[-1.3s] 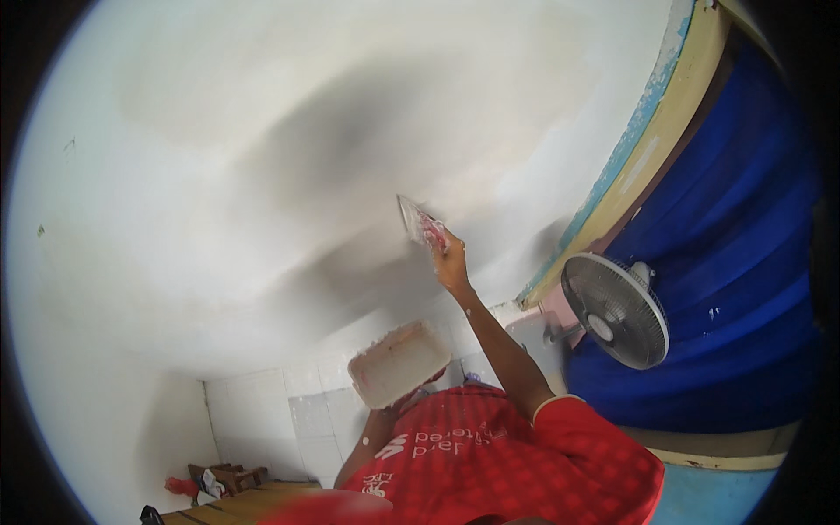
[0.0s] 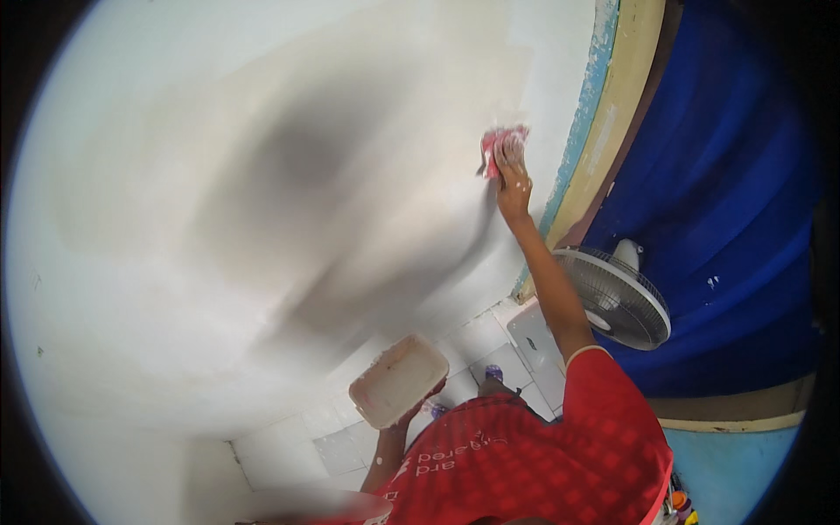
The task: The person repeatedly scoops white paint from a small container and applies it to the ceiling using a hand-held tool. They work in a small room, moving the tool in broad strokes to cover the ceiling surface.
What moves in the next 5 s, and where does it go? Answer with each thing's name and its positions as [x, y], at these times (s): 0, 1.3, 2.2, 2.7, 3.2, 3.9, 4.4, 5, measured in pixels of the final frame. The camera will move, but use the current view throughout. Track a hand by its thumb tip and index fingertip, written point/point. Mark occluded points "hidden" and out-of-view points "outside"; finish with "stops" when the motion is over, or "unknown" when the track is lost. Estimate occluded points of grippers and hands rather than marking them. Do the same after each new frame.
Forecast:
red plastic scraper: [501, 148] [487, 232] [529, 192] [445, 266] [400, 403] [397, 421] [400, 409] [397, 391]
rectangular plastic paint container: [398, 381] [389, 394] [393, 388] [393, 391] [407, 399] [404, 398] [410, 391] [411, 385]
left hand: [423, 378]/[414, 354] [394, 388]/[406, 365] [398, 380]/[406, 358] [380, 379]/[397, 358] [375, 368]/[409, 351] [371, 364]/[405, 358] [378, 361]/[404, 364] [381, 360]/[404, 359]
right hand: [504, 169]/[495, 142] [491, 241]/[489, 230] [527, 194]/[535, 180] [454, 275]/[454, 271] [422, 401]/[402, 400] [411, 415]/[401, 414] [406, 405]/[393, 402] [410, 392]/[387, 388]

